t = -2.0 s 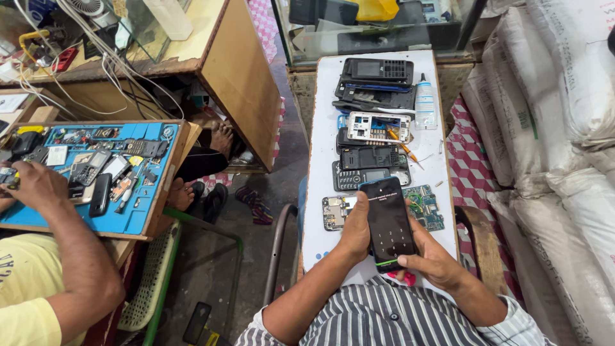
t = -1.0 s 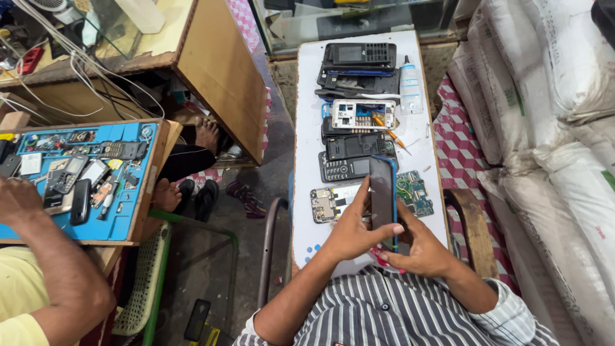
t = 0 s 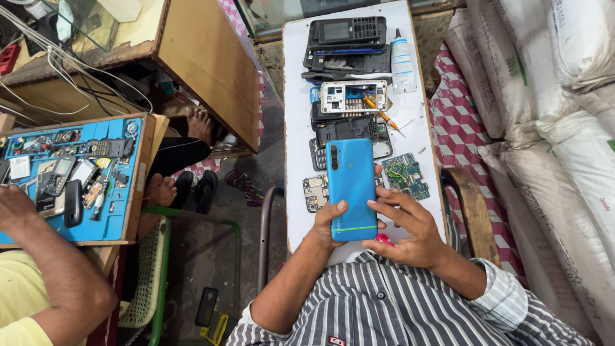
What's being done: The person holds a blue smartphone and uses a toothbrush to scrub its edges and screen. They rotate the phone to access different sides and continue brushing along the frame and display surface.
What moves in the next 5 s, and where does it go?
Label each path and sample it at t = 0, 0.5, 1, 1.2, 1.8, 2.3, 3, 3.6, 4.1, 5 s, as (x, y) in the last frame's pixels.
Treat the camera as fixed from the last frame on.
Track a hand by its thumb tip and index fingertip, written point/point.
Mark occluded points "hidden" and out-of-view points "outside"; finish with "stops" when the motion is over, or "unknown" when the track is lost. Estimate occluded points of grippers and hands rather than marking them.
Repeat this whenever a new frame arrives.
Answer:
blue smartphone: (352, 189) (363, 190) (369, 197) (369, 200) (369, 198) (379, 204) stops
left hand: (344, 203)/(376, 167) (327, 183)/(385, 175) (338, 187)/(386, 190) (341, 188)/(385, 192) (339, 178)/(394, 182) (355, 187)/(400, 197) (357, 182)/(400, 195) (356, 182)/(400, 198) (352, 180)/(399, 192) (354, 177)/(406, 196)
right hand: (365, 249)/(370, 205) (369, 223)/(383, 178) (361, 226)/(377, 178) (363, 222)/(380, 182) (378, 209)/(401, 166) (392, 184)/(395, 161) (393, 177)/(393, 161) (386, 177)/(394, 160) (396, 181)/(396, 162) (414, 169)/(394, 161)

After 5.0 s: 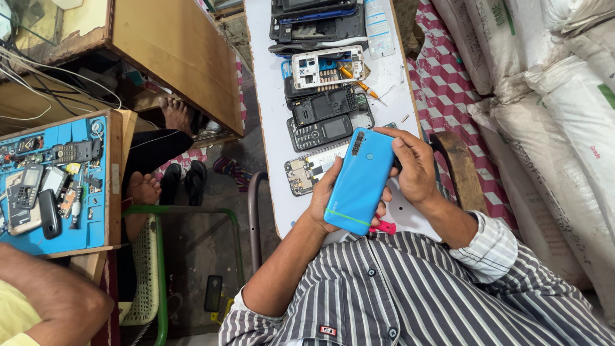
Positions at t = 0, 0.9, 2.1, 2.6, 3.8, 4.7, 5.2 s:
blue smartphone: (360, 181) (366, 181) (358, 183) (371, 188) (367, 184) (371, 186) (372, 190)
left hand: (335, 155)/(392, 169) (341, 160)/(388, 169) (339, 156)/(394, 174) (353, 167)/(395, 184) (345, 159)/(390, 172) (356, 174)/(395, 185) (370, 177)/(390, 178)
right hand: (398, 139)/(377, 133) (380, 153)/(379, 136) (398, 141)/(384, 155) (394, 142)/(389, 142) (383, 147)/(374, 136) (377, 153)/(375, 141) (380, 149)/(371, 144)

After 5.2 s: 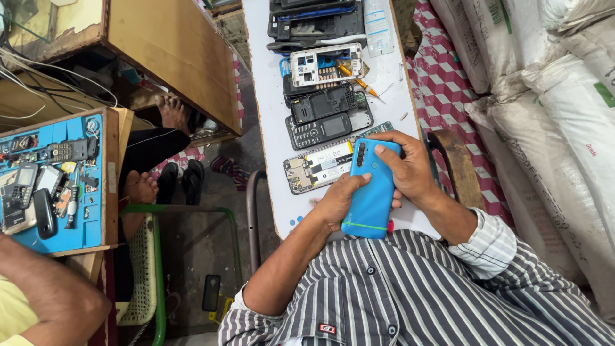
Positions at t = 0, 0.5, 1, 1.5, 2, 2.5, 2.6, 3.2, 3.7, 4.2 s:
blue smartphone: (371, 187) (372, 188) (372, 187) (373, 185) (350, 175) (319, 160) stops
left hand: (369, 175)/(389, 176) (370, 175)/(389, 175) (368, 175)/(391, 177) (356, 173)/(393, 181) (333, 169)/(363, 147) (340, 173)/(297, 139) (342, 172)/(296, 139) (342, 173)/(291, 139) (343, 173)/(289, 139) (337, 170)/(293, 141)
right hand: (378, 147)/(369, 142) (375, 155)/(372, 144) (382, 144)/(371, 142) (399, 140)/(380, 140) (379, 157)/(388, 125) (346, 206)/(343, 173) (348, 206)/(345, 175) (348, 207)/(344, 171) (348, 207)/(346, 175) (351, 205)/(352, 178)

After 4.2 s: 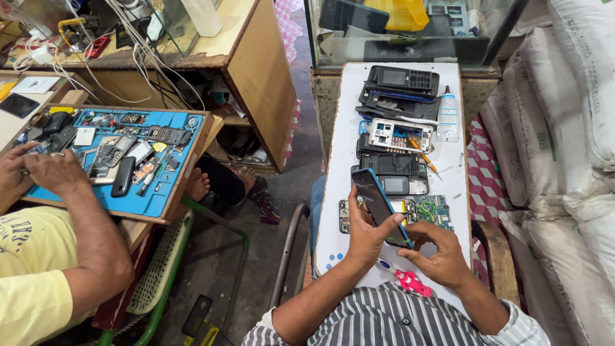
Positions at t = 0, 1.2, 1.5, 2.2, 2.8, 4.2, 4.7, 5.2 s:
blue smartphone: (381, 208) (381, 208) (383, 209) (386, 217) (387, 200) (386, 210) (362, 201) (356, 194)
pink and blue toothbrush: (403, 277) (403, 277) (403, 277) (403, 277) (403, 277) (403, 277) (401, 274) (436, 263)
left hand: (400, 216)/(361, 183) (393, 211)/(363, 184) (395, 213)/(362, 183) (383, 210)/(368, 188) (362, 200)/(365, 178) (360, 201)/(403, 200) (348, 199)/(380, 192) (327, 189)/(363, 175)
right hand: (400, 254)/(405, 230) (400, 255)/(404, 229) (400, 255)/(405, 227) (399, 265)/(402, 234) (416, 241)/(413, 215) (421, 241)/(408, 223) (398, 279)/(401, 252) (429, 261)/(414, 239)

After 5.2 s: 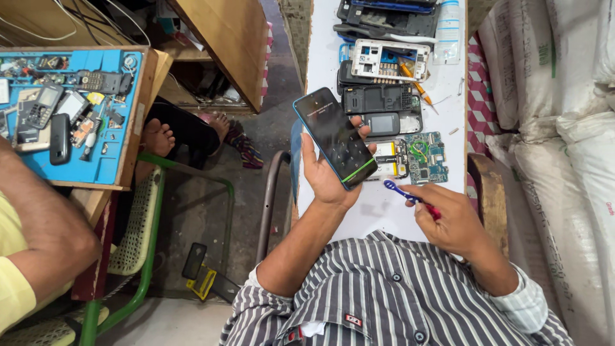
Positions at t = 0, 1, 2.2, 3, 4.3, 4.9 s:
blue smartphone: (335, 138) (345, 138) (359, 147) (397, 177) (400, 179) (404, 182)
pink and blue toothbrush: (423, 205) (403, 213) (418, 180) (462, 176) (461, 167) (462, 167)
left hand: (301, 135)/(342, 114) (307, 143)/(356, 127) (373, 138)/(343, 118) (398, 155)/(424, 173) (405, 161)/(421, 178) (409, 166)/(424, 168)
right hand: (417, 205)/(401, 184) (402, 214)/(377, 188) (390, 175)/(397, 168) (433, 173)/(452, 148) (437, 160)/(436, 147) (438, 162)/(435, 149)

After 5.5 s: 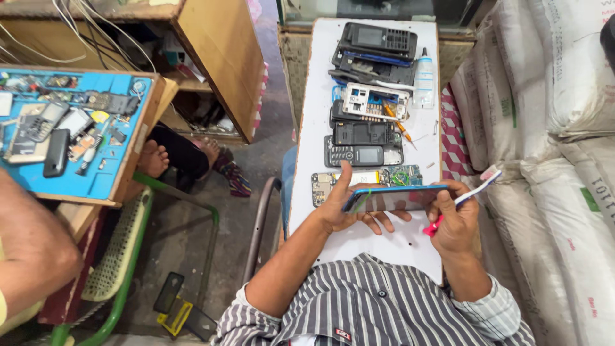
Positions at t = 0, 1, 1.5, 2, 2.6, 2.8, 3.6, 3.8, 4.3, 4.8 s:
blue smartphone: (395, 198) (371, 177) (376, 174) (376, 169) (378, 170) (371, 174) (378, 220) (376, 220) (377, 214) (387, 219)
pink and blue toothbrush: (460, 201) (416, 212) (416, 208) (414, 203) (414, 204) (413, 206) (432, 208) (440, 204) (431, 201) (411, 220)
left hand: (338, 161)/(403, 187) (339, 158)/(368, 158) (366, 174)/(379, 146) (369, 183)/(374, 147) (369, 186)/(378, 149) (353, 183)/(371, 148) (372, 186)/(411, 195) (372, 185)/(406, 195) (353, 179)/(393, 171) (398, 229)/(398, 179)
right hand: (444, 192)/(440, 187) (395, 216)/(400, 209) (404, 204)/(395, 184) (403, 201)/(395, 182) (404, 204)/(396, 183) (399, 209)/(396, 187) (423, 198)/(423, 184) (429, 195)/(429, 180) (420, 199)/(421, 180) (406, 218)/(400, 183)

